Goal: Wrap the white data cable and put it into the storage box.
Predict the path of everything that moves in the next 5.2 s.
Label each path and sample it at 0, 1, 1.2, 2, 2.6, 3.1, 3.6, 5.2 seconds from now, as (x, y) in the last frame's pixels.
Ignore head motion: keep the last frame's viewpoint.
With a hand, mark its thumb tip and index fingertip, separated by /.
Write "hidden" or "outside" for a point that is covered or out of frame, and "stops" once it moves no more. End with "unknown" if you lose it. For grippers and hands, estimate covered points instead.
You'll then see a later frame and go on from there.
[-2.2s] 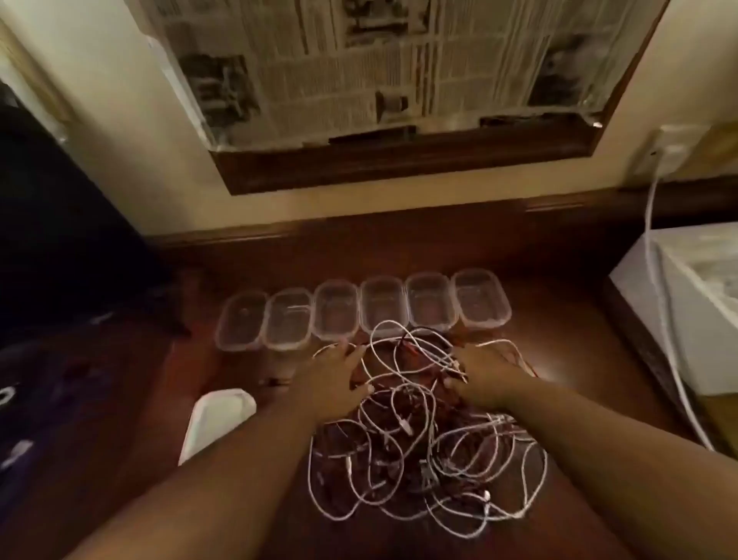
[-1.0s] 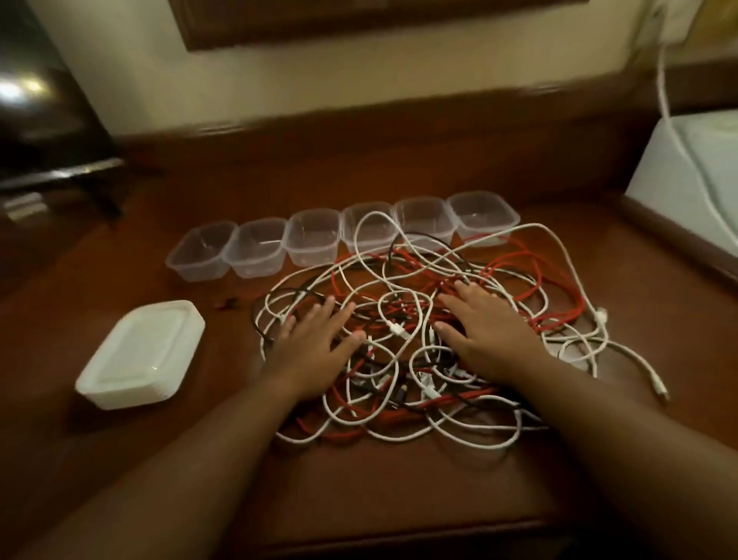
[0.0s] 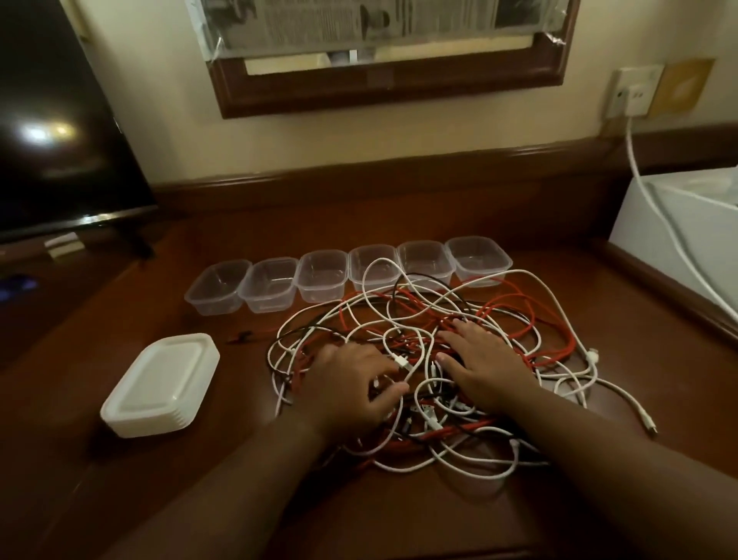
white data cable: (392, 300) (413, 320) (392, 312) (378, 303) (469, 253) (499, 233) (431, 280) (408, 365)
left hand: (409, 383)/(400, 369) (413, 337)/(419, 338) (387, 324)/(378, 289) (378, 293)/(366, 291) (403, 326)/(423, 312) (409, 301)/(383, 331) (425, 229)/(419, 249) (401, 345)/(404, 337)
right hand: (437, 354)/(439, 327) (416, 311)/(397, 325) (409, 311)/(405, 337) (405, 356)/(420, 269) (447, 245)/(429, 262) (474, 242)/(464, 252) (411, 317)/(410, 324) (519, 529)/(379, 441)

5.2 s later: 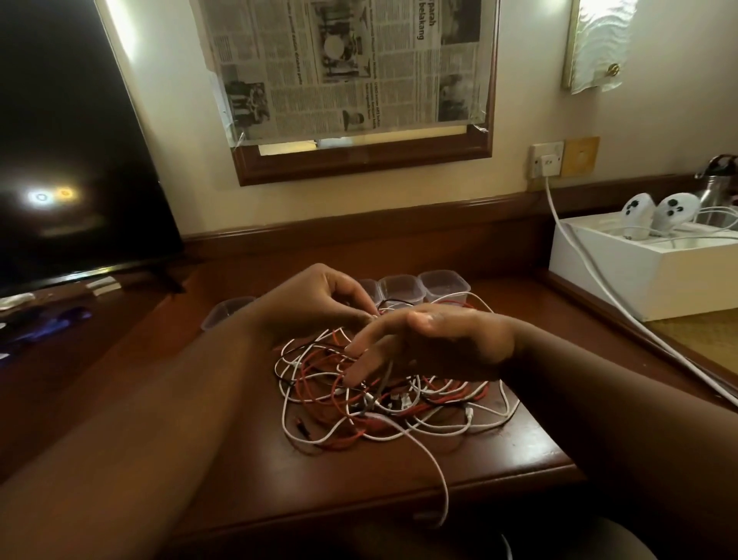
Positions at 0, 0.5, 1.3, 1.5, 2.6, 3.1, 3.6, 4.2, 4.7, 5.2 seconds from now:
white data cable: (383, 346) (374, 301) (386, 294) (403, 273) (384, 260) (394, 286) (410, 258) (397, 299) (408, 265) (398, 321)
left hand: (373, 318)/(376, 316) (352, 266)/(347, 273) (390, 291)/(403, 303) (390, 322)/(411, 318) (372, 292)/(376, 295) (373, 306)/(382, 301) (399, 323)/(406, 313) (370, 293)/(376, 302) (396, 320)/(412, 304) (408, 334)/(397, 280)
right hand: (410, 345)/(360, 353) (378, 299)/(378, 315) (384, 230)/(385, 250) (389, 219)/(382, 241) (394, 209)/(376, 258) (360, 291)/(388, 327) (422, 216)/(386, 250) (406, 235)/(381, 305) (414, 222)/(381, 264) (378, 267)/(374, 335)

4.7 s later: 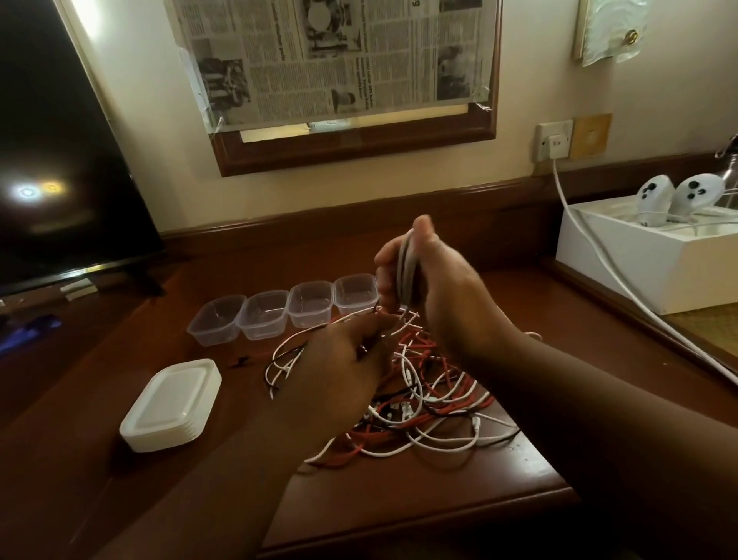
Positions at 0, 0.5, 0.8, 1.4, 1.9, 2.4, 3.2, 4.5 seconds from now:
white data cable: (406, 268) (396, 334) (375, 338) (369, 317) (372, 326) (374, 338) (387, 303) (387, 299)
left hand: (394, 332)/(412, 313) (408, 351)/(394, 285) (399, 335)/(370, 342) (371, 293)/(370, 317) (376, 301)/(379, 326) (377, 303)/(366, 336) (377, 294)/(384, 296) (373, 314)/(373, 309)
right hand: (413, 218)/(375, 268) (371, 272)/(369, 348) (369, 284)/(370, 352) (380, 307)/(353, 310) (383, 328)/(368, 327) (376, 320)/(376, 332) (401, 291)/(396, 311) (405, 290)/(399, 308)

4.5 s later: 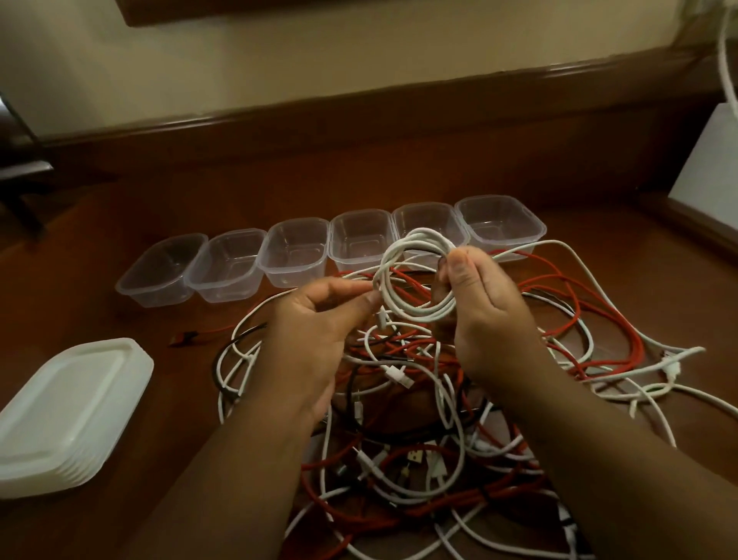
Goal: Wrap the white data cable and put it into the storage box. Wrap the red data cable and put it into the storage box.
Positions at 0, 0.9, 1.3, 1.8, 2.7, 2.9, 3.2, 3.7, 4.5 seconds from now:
white data cable: (417, 275) (395, 290) (393, 306) (383, 289) (295, 240) (305, 249) (306, 255) (286, 260) (286, 260)
red data cable: hidden hidden hidden hidden hidden hidden hidden (360, 313) (327, 321)
left hand: (385, 296)/(387, 286) (368, 289)/(372, 263) (390, 313)/(390, 272) (364, 289)/(360, 256) (272, 232)/(271, 228) (286, 238)/(275, 231) (294, 239)/(277, 232) (349, 320)/(340, 329) (258, 277)/(264, 318)
right hand: (451, 251)/(437, 286) (416, 274)/(407, 301) (415, 286)/(407, 310) (406, 277)/(400, 305) (338, 345)/(339, 309) (337, 342)/(339, 307) (338, 342)/(340, 308) (362, 304)/(349, 295) (489, 348)/(465, 322)

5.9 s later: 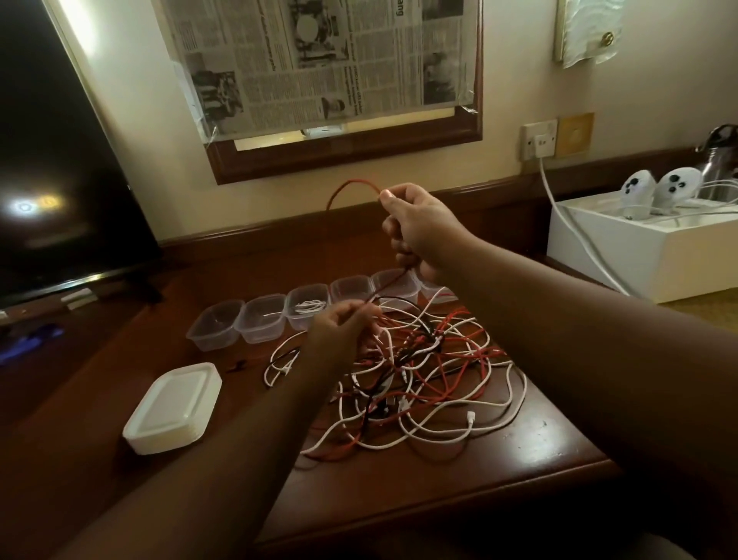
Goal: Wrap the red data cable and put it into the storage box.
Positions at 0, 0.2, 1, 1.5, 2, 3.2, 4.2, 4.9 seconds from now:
red data cable: (383, 225) (368, 249) (381, 244) (372, 236) (344, 279) (383, 224) (341, 233) (380, 175)
left hand: (372, 309)/(378, 315) (347, 274)/(350, 270) (399, 339)/(408, 336) (334, 280)/(336, 290) (319, 272)/(337, 270) (331, 304)/(320, 325) (301, 212)/(325, 229) (336, 281)/(346, 293)
right hand: (384, 194)/(375, 203) (360, 252)/(365, 257) (368, 222)/(355, 236) (357, 233)/(362, 238) (337, 297)/(347, 308) (391, 222)/(399, 221) (338, 248)/(339, 272) (379, 144)/(375, 170)

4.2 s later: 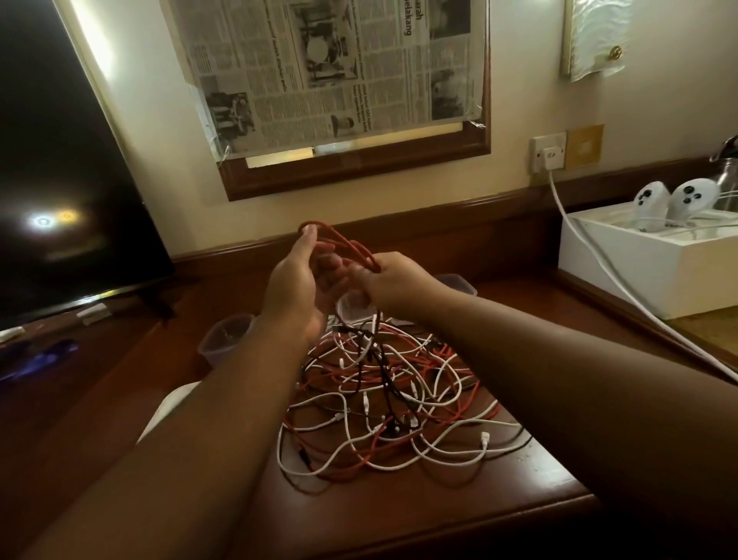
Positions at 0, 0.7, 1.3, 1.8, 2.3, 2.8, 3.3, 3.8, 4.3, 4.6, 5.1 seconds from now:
red data cable: (352, 252) (391, 194) (363, 257) (398, 238) (406, 210) (392, 225) (396, 198) (420, 184) (464, 137) (357, 245) (348, 241)
left hand: (313, 231)/(336, 248) (346, 298)/(356, 310) (339, 262)/(351, 253) (352, 307)/(324, 284) (369, 342)/(370, 344) (338, 252)/(344, 257) (367, 191)/(366, 195) (411, 306)/(413, 314) (342, 269)/(345, 294) (341, 227)/(346, 242) (346, 216)/(353, 225)
right hand: (349, 266)/(350, 290) (389, 164)/(385, 190) (348, 285)/(354, 290) (385, 241)/(388, 249) (412, 179)/(406, 205) (379, 253)/(383, 263) (355, 248)/(365, 246) (412, 163)/(399, 191) (448, 128)/(429, 156) (360, 248)/(383, 255) (345, 262)/(351, 274)

